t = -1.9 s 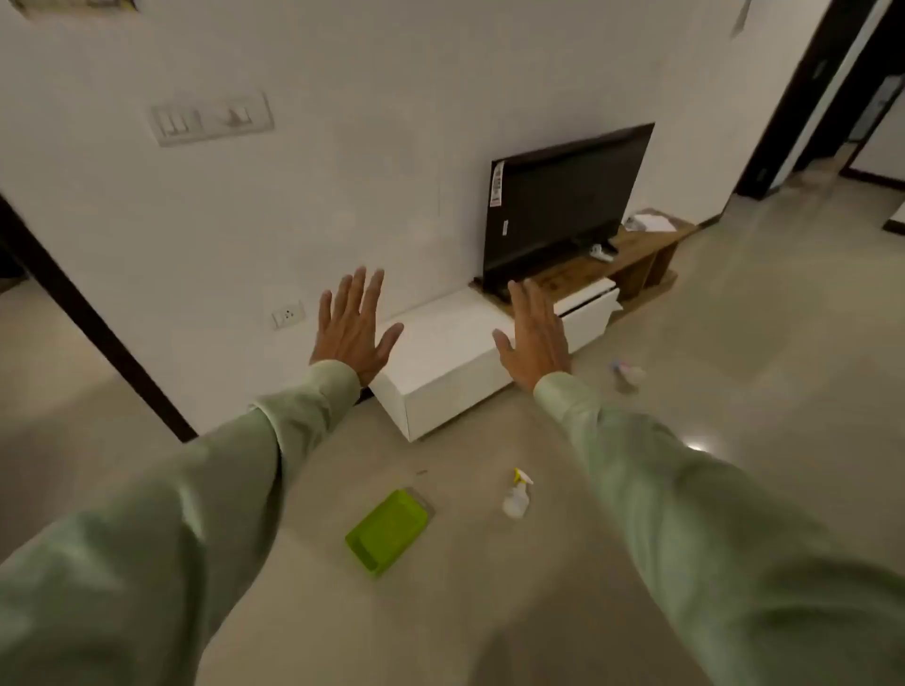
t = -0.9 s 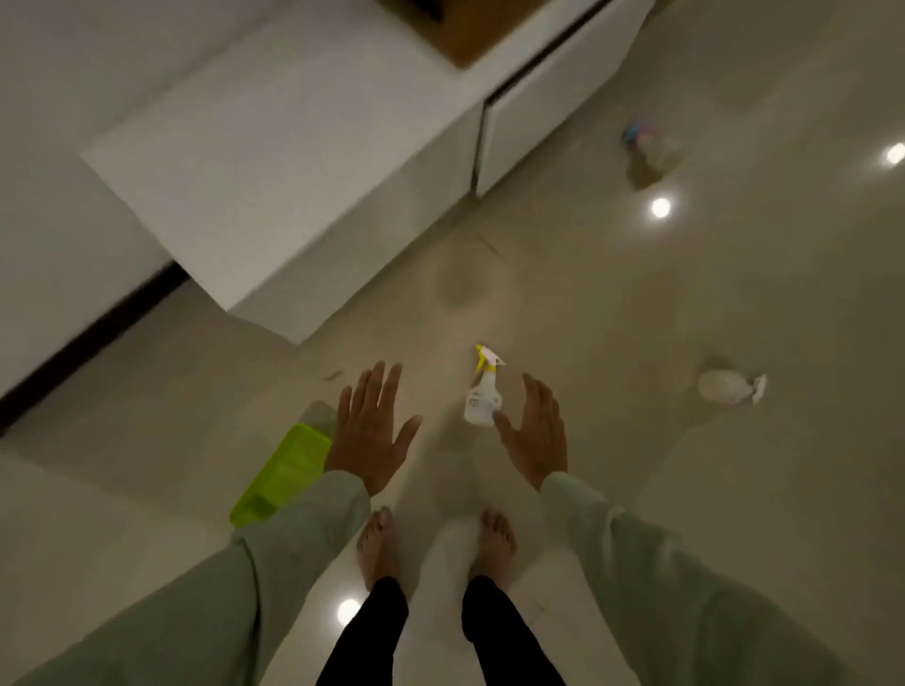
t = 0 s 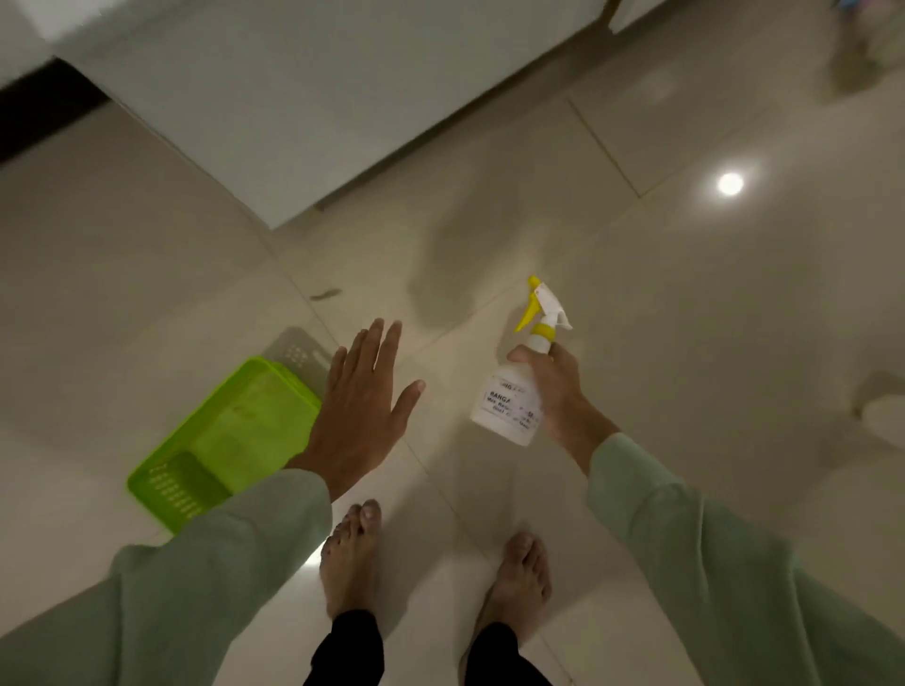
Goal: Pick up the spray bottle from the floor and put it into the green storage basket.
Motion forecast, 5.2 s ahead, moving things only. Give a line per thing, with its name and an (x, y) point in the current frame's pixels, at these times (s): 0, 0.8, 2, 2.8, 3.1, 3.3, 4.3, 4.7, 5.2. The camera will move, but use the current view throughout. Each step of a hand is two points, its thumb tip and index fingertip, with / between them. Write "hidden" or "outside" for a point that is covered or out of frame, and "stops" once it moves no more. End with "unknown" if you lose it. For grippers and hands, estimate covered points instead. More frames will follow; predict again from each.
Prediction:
spray bottle with yellow trigger: (516, 385) (226, 417) (247, 402) stops
spray bottle with red collar: (885, 419) (885, 419) (885, 419) (885, 419) (885, 419) (885, 419) outside outside outside
left hand: (418, 378)/(394, 321) (128, 461)/(93, 410) (175, 491)/(139, 410) outside outside outside outside outside (457, 553)/(175, 313)
right hand: (509, 358)/(517, 353) (200, 427)/(226, 403) (266, 454)/(330, 380) outside outside outside outside outside outside

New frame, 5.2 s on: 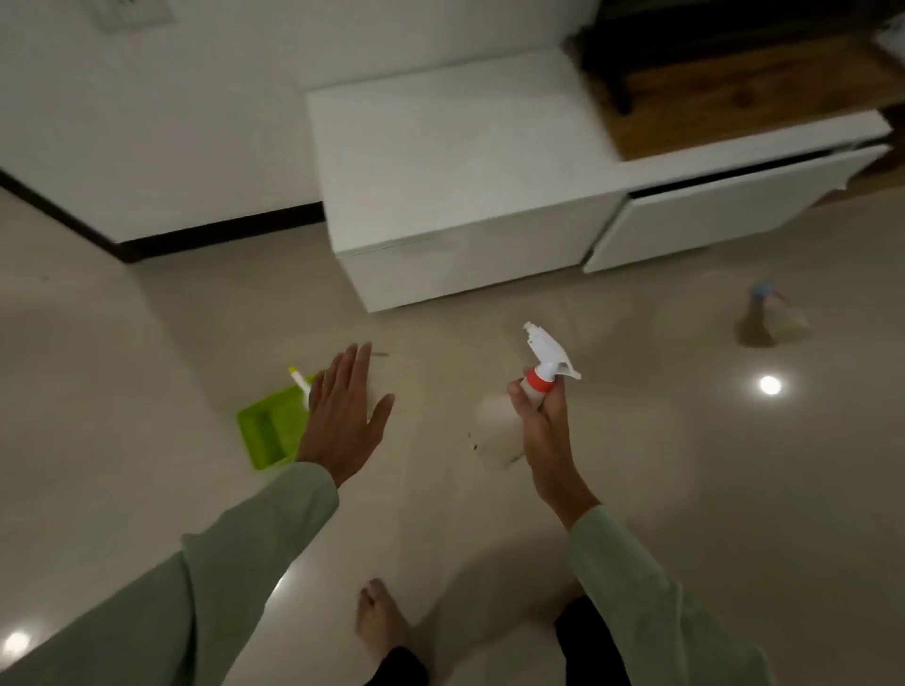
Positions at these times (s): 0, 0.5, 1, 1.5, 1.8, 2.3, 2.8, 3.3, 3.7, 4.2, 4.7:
spray bottle with red collar: (511, 419) (291, 403) (252, 411) (264, 419) stops
left hand: (387, 394)/(364, 345) (192, 415)/(168, 381) (192, 414)/(176, 389) (198, 412)/(187, 388) (188, 395)/(180, 366) (275, 361)/(281, 328) (610, 370)/(614, 326) (848, 293)/(863, 255) (878, 263)/(881, 234) (807, 283)/(803, 261) (780, 281)/(775, 261)
right hand: (511, 387)/(525, 367) (263, 396)/(269, 375) (237, 413)/(237, 400) (247, 426)/(257, 403) (223, 414)/(249, 390) (364, 384)/(394, 364) (681, 431)/(726, 426) (895, 361)/outside (877, 303)/outside (798, 302)/(811, 295) (798, 303)/(803, 301)

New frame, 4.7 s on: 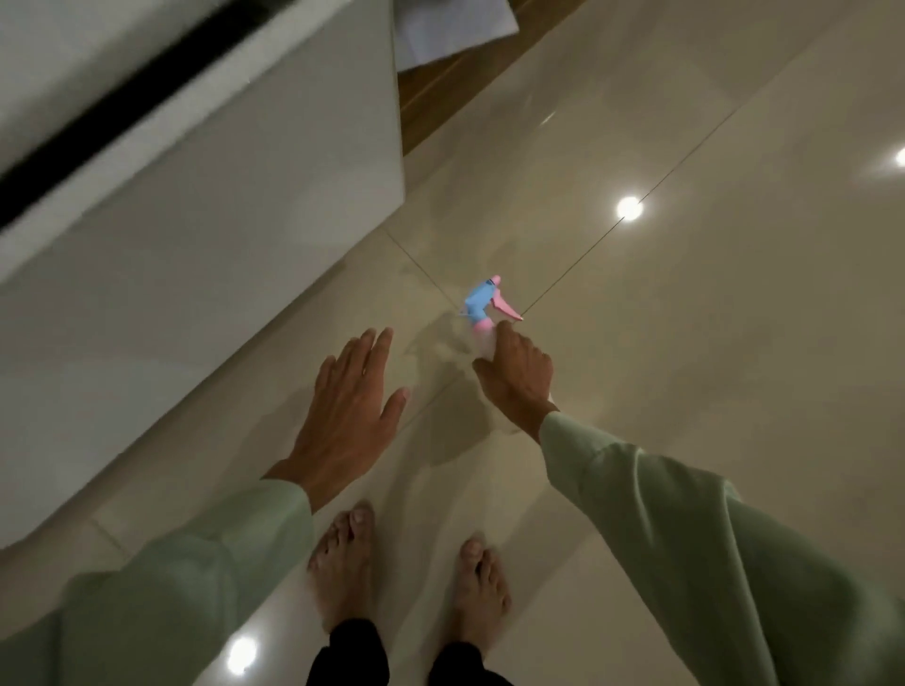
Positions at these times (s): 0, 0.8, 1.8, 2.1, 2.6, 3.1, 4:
spray bottle with blue and pink head: (493, 344) outside hidden hidden outside outside outside

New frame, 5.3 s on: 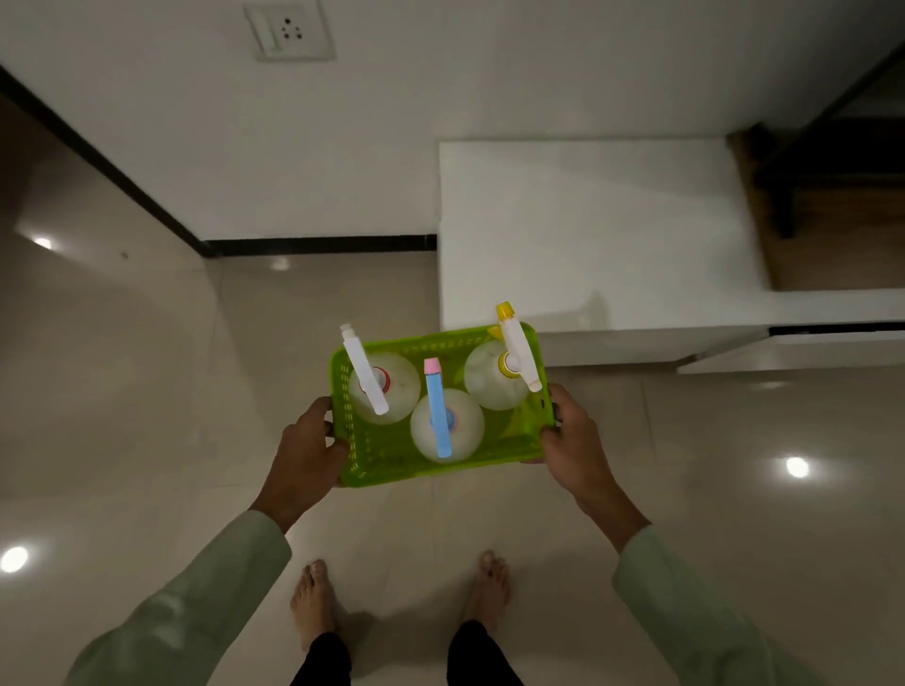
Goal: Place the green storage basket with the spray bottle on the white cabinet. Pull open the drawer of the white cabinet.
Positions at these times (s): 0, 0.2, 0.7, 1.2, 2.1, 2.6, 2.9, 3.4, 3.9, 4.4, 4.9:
spray bottle with yellow trigger: (501, 372) (562, 339) (607, 253) (609, 245) stops
spray bottle with red collar: (383, 386) (443, 348) (506, 258) (509, 255) (493, 235) stops
spray bottle with blue and pink head: (447, 423) (510, 385) (565, 281) (569, 272) stops
green plastic storage basket: (441, 405) (501, 368) (554, 278) (556, 272) (546, 257) stops
white cabinet drawer: (601, 348) (601, 348) (601, 348) (601, 348) (601, 348) (546, 346) (565, 365) (613, 395) (616, 442) (623, 480) (619, 481)
left hand: (337, 442)/(347, 407) (409, 396)/(419, 366) (490, 279)/(492, 265) (496, 265)/(491, 249) (507, 368)/(507, 373) (467, 361)/(490, 361) (471, 379)/(494, 380) (571, 411)/(565, 382) (557, 451)/(567, 434) (567, 483)/(577, 458) (516, 262)/(482, 258)
right hand: (551, 434)/(526, 395) (615, 402)/(589, 364) (643, 288)/(629, 269) (644, 277)/(636, 258) (613, 374)/(602, 375) (621, 354)/(581, 356) (618, 369)/(582, 372) (626, 398)/(629, 376) (646, 450)/(630, 436) (643, 486)/(627, 470) (643, 262)/(664, 246)

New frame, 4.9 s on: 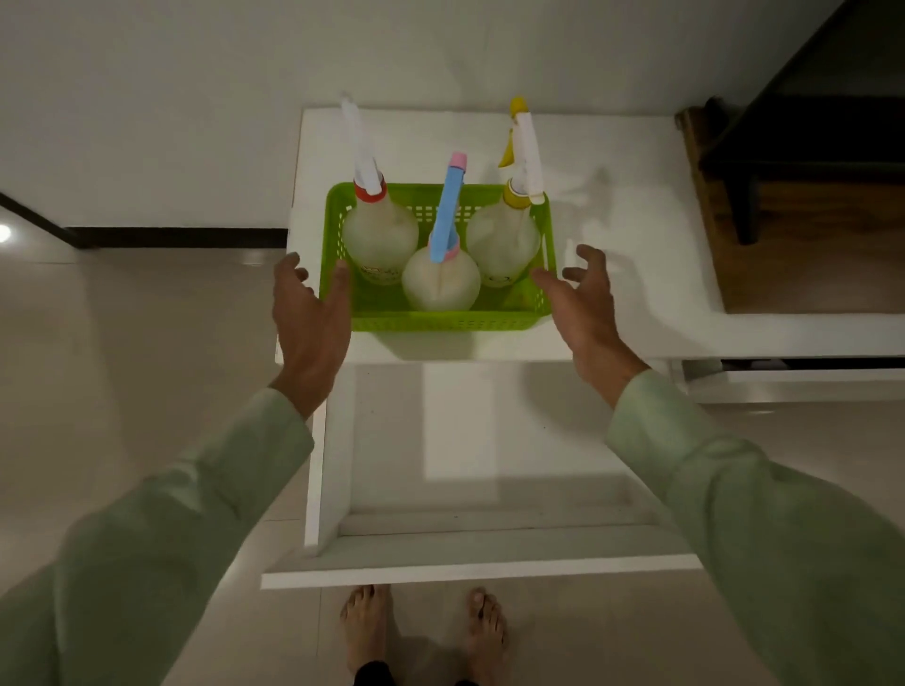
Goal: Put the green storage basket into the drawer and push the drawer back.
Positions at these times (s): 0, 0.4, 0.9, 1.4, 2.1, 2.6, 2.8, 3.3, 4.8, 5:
spray bottle with yellow trigger: (505, 233) (524, 255) (572, 435) (535, 446) (511, 443) stops
spray bottle with red collar: (379, 233) (389, 254) (430, 428) (430, 435) (426, 450) stops
spray bottle with blue and pink head: (441, 273) (458, 301) (506, 491) (479, 486) (471, 482) stops
green plastic storage basket: (438, 259) (455, 284) (500, 461) (477, 464) (468, 467) stops
left hand: (343, 262)/(308, 255) (338, 331)/(358, 304) (383, 516)/(392, 473) (390, 496)/(384, 473) (406, 502)/(394, 484) (414, 498)/(392, 438) (431, 495)/(413, 433) (437, 454)/(428, 440) (433, 449)/(417, 455) (437, 449)/(413, 447)
right hand: (535, 269)/(572, 248) (573, 328)/(550, 283) (622, 524)/(611, 455) (563, 513)/(565, 473) (538, 473)/(543, 459) (533, 469)/(549, 412) (504, 460)/(520, 407) (519, 450)/(521, 439) (464, 480)/(477, 464) (461, 478)/(488, 470)

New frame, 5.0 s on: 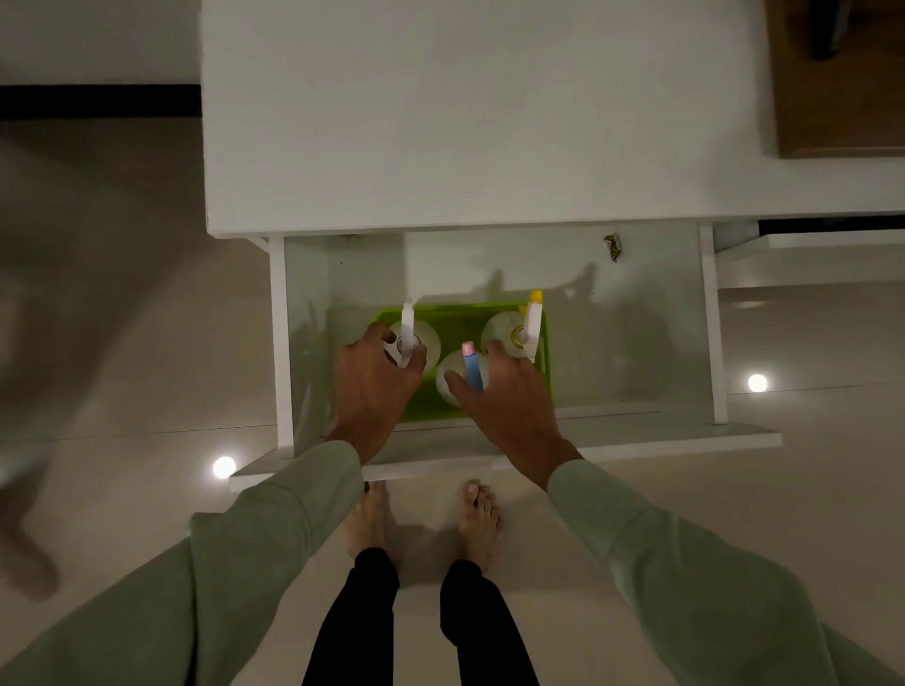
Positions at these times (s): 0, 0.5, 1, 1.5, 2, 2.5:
white cabinet drawer: (502, 457) (502, 457) (505, 450) (500, 346) (489, 247) (494, 248)
left hand: (422, 337)/(395, 338) (389, 418)/(373, 404) (377, 477)/(379, 454) (378, 364)/(348, 298) (370, 253)/(359, 190) (366, 249)/(363, 188)
right hand: (452, 369)/(483, 360) (609, 406)/(654, 390) (621, 420)/(632, 421) (613, 319)/(609, 327) (621, 209)/(612, 233) (621, 215)/(609, 228)

